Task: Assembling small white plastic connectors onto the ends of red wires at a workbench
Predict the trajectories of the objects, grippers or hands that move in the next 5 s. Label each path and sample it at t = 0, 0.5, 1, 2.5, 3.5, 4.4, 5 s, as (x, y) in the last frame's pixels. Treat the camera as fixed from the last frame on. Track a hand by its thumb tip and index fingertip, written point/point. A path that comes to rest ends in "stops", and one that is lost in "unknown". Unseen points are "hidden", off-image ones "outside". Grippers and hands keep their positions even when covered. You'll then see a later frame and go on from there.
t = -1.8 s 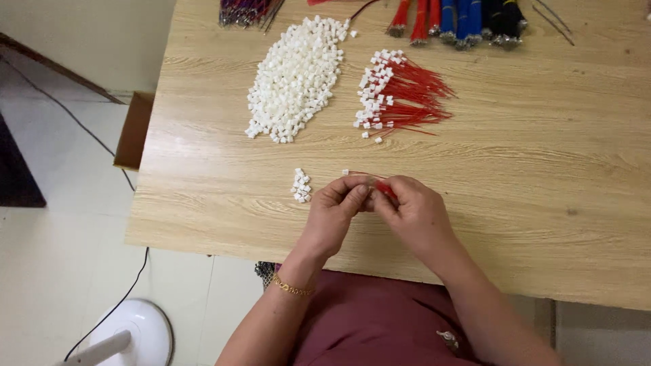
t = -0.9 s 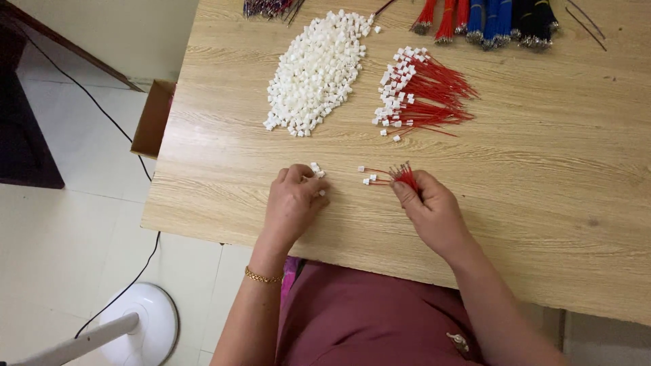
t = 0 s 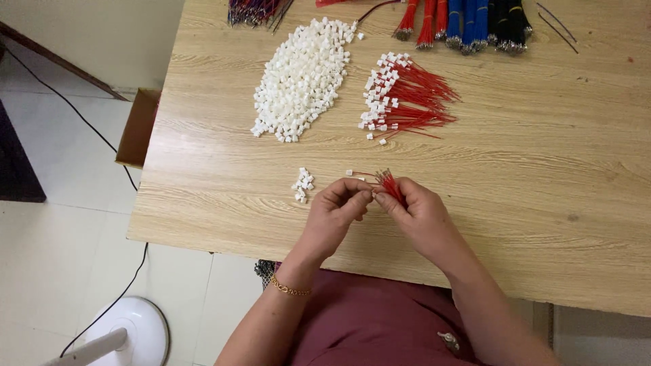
bunch of red wires: (390, 185) (395, 184) (397, 182) (439, 163) (387, 183) (398, 177) (399, 184)
small white plastic connector: hidden (363, 181) (366, 178) (373, 192) stops
left hand: (369, 193)/(370, 188) (356, 182)/(365, 173) (359, 179)/(366, 171) (321, 184)/(317, 165) (371, 187)/(369, 177) (366, 184)/(367, 173) (361, 184)/(366, 176)
right hand: (377, 192)/(378, 192) (379, 186)/(380, 188) (383, 186)/(385, 184) (425, 163)/(415, 169) (377, 185)/(378, 189) (386, 180)/(385, 184) (383, 191)/(384, 188)

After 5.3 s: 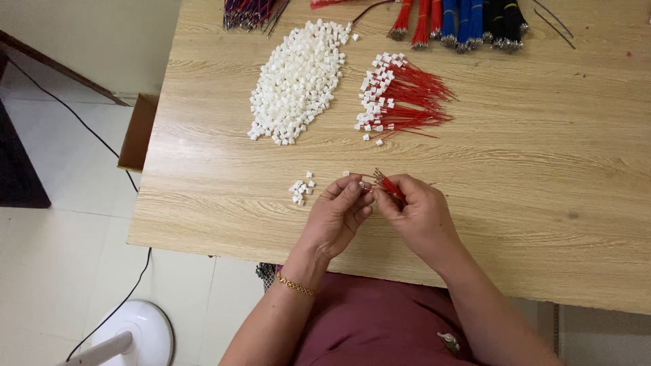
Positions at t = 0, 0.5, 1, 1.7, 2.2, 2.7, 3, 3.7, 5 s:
bunch of red wires: (389, 186) (386, 188) (382, 194) (427, 157) (397, 177) (390, 185) (393, 180) (397, 184) (439, 157)
left hand: (354, 185)/(359, 179) (359, 185)/(363, 178) (363, 188)/(365, 182) (334, 177)/(333, 166) (310, 176)/(311, 172) (370, 186)/(370, 178) (369, 184)/(370, 177) (363, 189)/(362, 175) (334, 182)/(332, 167)
right hand: (376, 190)/(380, 189) (381, 191)/(384, 188) (376, 196)/(380, 190) (421, 163)/(412, 165) (385, 185)/(386, 186) (377, 193)/(379, 191) (379, 185)/(379, 188) (382, 192)/(385, 193) (430, 163)/(420, 165)

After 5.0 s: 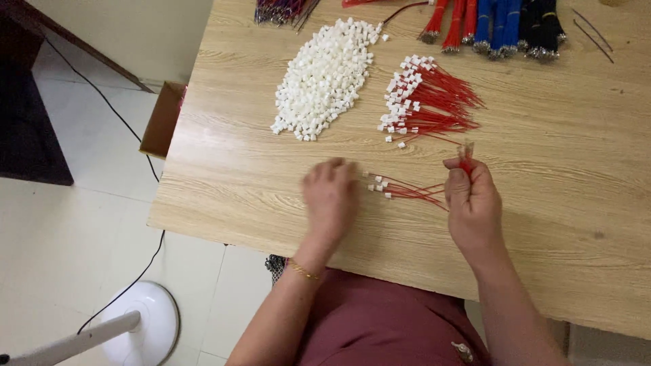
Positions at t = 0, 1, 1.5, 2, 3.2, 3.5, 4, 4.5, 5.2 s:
bunch of red wires: (466, 164) (415, 182) (419, 184) (411, 188) (405, 194) (411, 189) (412, 190) stops
left hand: (354, 181)/(353, 166) (393, 186)/(394, 179) (388, 187)/(386, 173) (391, 189)/(388, 174) (391, 194)/(391, 182) (389, 192)/(386, 178) (388, 192)/(385, 179) (389, 195)/(386, 181) (394, 193)/(392, 181)
right hand: (457, 169)/(445, 170) (407, 182)/(404, 188) (408, 188)/(408, 187) (403, 192)/(411, 194) (403, 197)/(407, 193) stops

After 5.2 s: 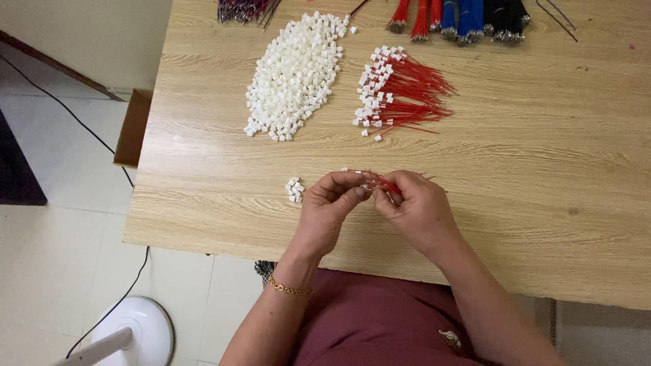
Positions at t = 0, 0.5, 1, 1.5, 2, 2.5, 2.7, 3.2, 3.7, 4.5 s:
bunch of red wires: (388, 186) (382, 183) (435, 149) (385, 170) (378, 179) (381, 175) (380, 177) (383, 177) (385, 176) (381, 180)
small white plastic connector: (365, 186) (367, 186) (360, 179) (354, 173) hidden hidden hidden hidden hidden hidden
left hand: (369, 187)/(366, 175) (367, 189)/(365, 179) (357, 182)/(364, 178) (303, 174)/(304, 172) (364, 182)/(365, 178) (361, 182)/(364, 179) (358, 182)/(362, 175) (347, 179)/(356, 171) (347, 177)/(357, 170) (351, 183)/(360, 175)
right hand: (378, 190)/(382, 188) (372, 189)/(376, 187) (426, 154)/(416, 161) (383, 177)/(379, 178) (375, 183)/(373, 184) (372, 185)/(373, 184) (367, 182)/(368, 183) (370, 181)/(368, 184) (373, 184)/(370, 182) (370, 187)/(374, 184)

